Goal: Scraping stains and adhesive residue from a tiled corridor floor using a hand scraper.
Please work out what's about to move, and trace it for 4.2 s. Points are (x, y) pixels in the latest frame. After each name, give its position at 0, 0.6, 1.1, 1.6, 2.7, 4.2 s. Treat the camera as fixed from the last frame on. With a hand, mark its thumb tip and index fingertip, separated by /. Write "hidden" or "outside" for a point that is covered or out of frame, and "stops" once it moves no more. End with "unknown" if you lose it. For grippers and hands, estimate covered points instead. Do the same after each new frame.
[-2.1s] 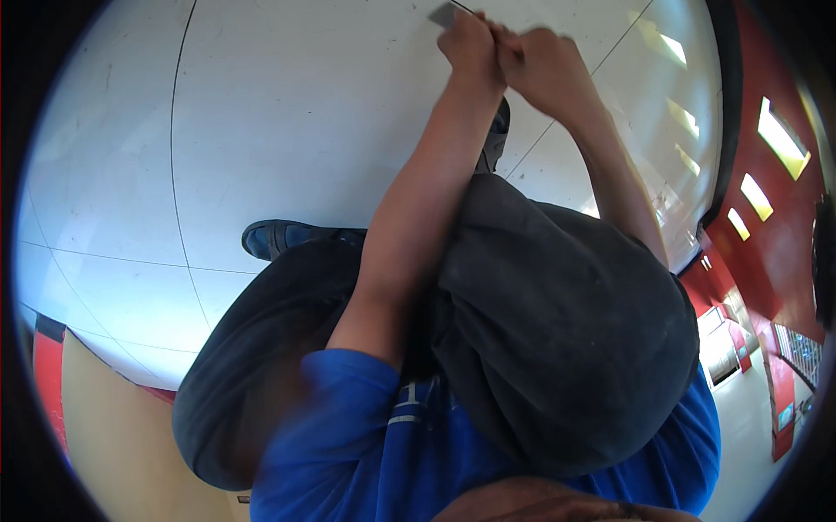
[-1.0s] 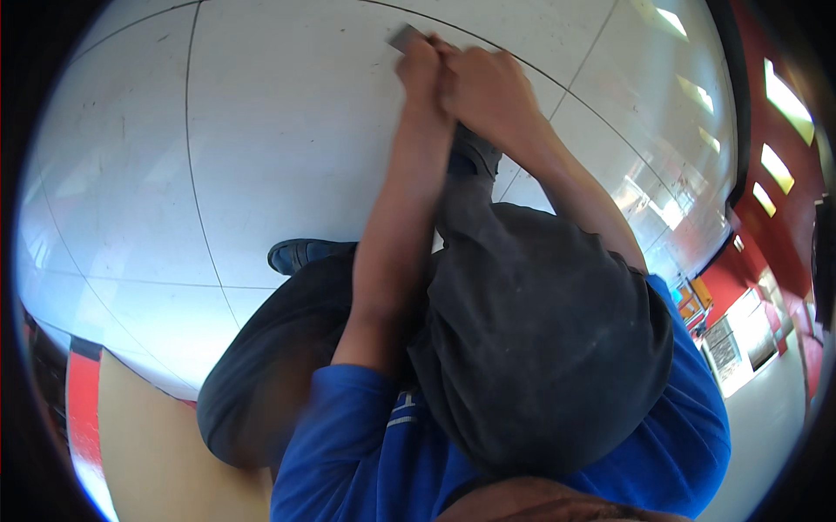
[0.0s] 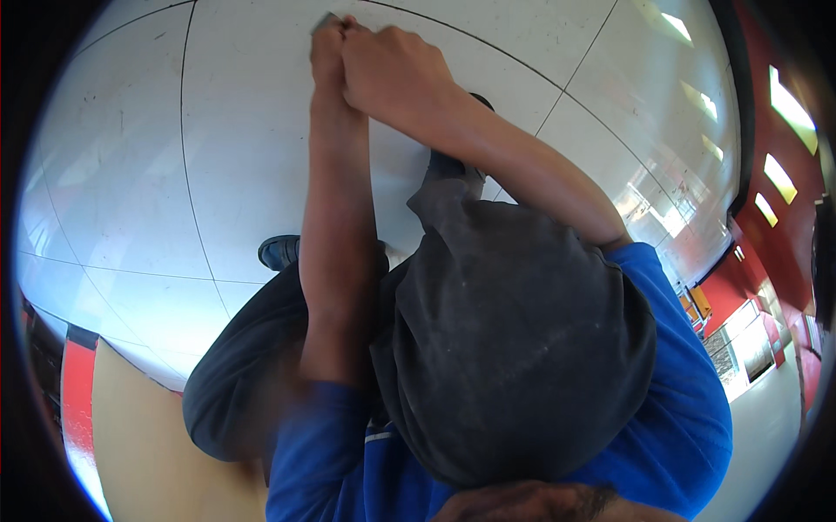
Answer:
metal hand scraper: (334, 27) (381, 74) (427, 76) (430, 26) (541, 72) (668, 80)
left hand: (357, 35)/(363, 40) (390, 68)/(404, 73) (423, 62)/(434, 62) (444, 22)/(461, 29) (299, 37)/(258, 28) outside
right hand: (367, 80)/(375, 72) (423, 119)/(430, 119) (446, 107)/(451, 109) (469, 76)/(469, 80) (551, 78)/(543, 77) (673, 104)/(668, 89)

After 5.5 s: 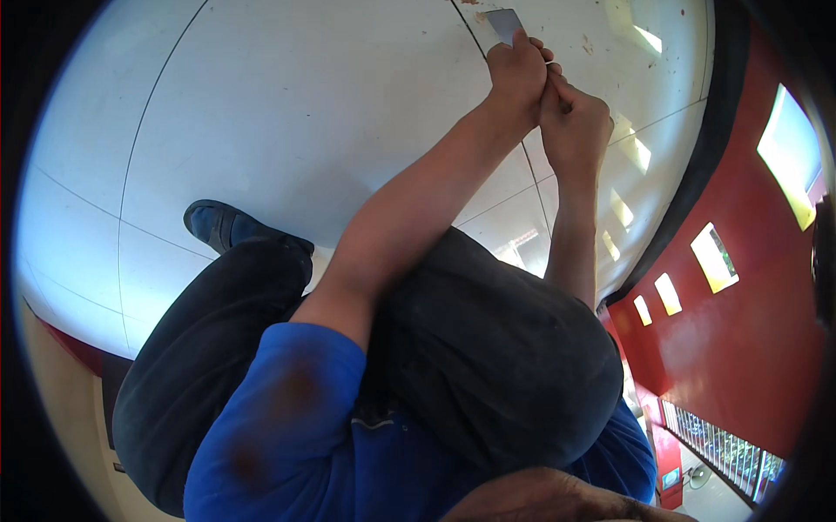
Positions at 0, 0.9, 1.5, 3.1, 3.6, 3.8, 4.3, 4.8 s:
metal hand scraper: (517, 42) (520, 26) (522, 29) (488, 25) (476, 5) (487, 15) (496, 59) (531, 34)
left hand: (518, 42)/(539, 58) (505, 13)/(525, 34) (511, 15)/(525, 28) (478, 8)/(476, 12) outside (508, 18)/(494, 30) (503, 54)/(513, 63) (542, 37)/(551, 51)
right hand: (548, 90)/(547, 85) (532, 57)/(530, 50) (543, 64)/(534, 55) (527, 64)/(529, 66) (521, 60)/(524, 62) (526, 63)/(528, 72) (533, 106)/(528, 103) (549, 78)/(543, 78)

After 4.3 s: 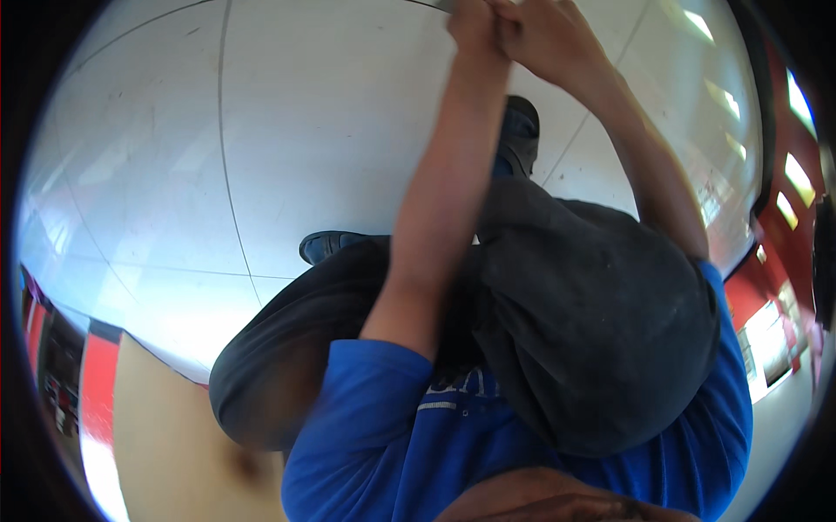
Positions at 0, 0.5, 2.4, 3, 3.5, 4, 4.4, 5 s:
metal hand scraper: (457, 7) outside outside outside outside outside outside outside
right hand: (503, 21)/(504, 22) outside outside/(560, 2) outside outside outside outside (510, 10)/(507, 6)

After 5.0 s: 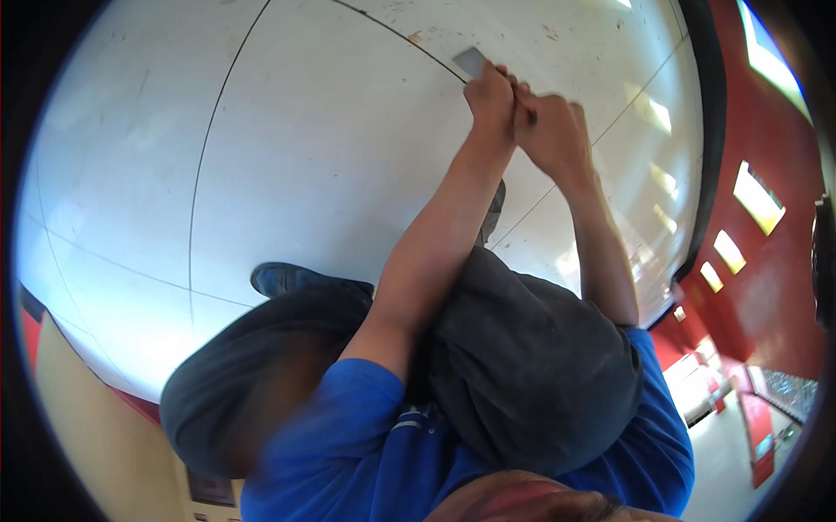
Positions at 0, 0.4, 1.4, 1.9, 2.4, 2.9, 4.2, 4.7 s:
metal hand scraper: (481, 70) (483, 40) (548, 102) (599, 222) (588, 223) (588, 227) (580, 220) (580, 219)
left hand: (488, 51)/(501, 59) (492, 44)/(504, 53) outside (471, 37)/outside (555, 67)/(560, 28) outside (480, 149)/(522, 155) (462, 156)/(497, 164)
right hand: (519, 98)/(514, 91) (513, 81)/(509, 82) (551, 141)/(559, 124) (588, 225)/(578, 228) (582, 228)/(570, 233) (583, 229)/(572, 232) (572, 223)/(558, 228) (572, 224)/(560, 228)

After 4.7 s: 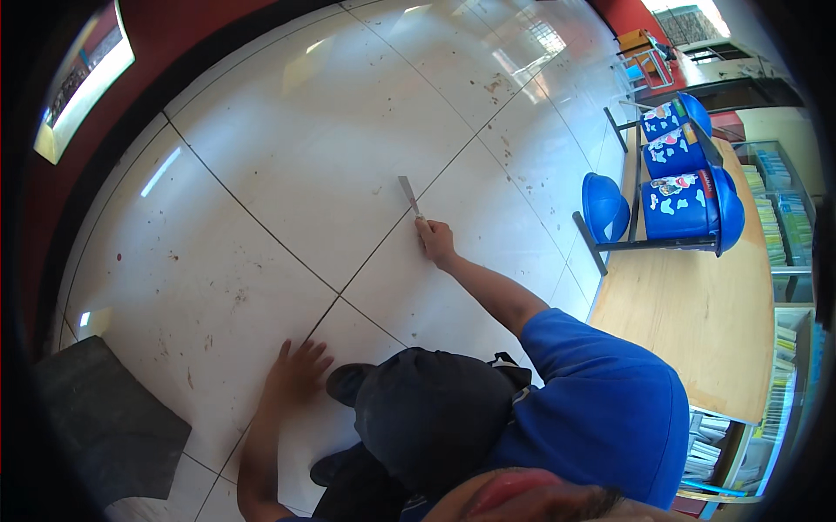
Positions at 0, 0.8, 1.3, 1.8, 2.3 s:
left hand: (321, 381)/(328, 351) (275, 319)/(249, 291) (281, 343)/(265, 313) (298, 377)/(291, 349) (294, 370)/(285, 341)

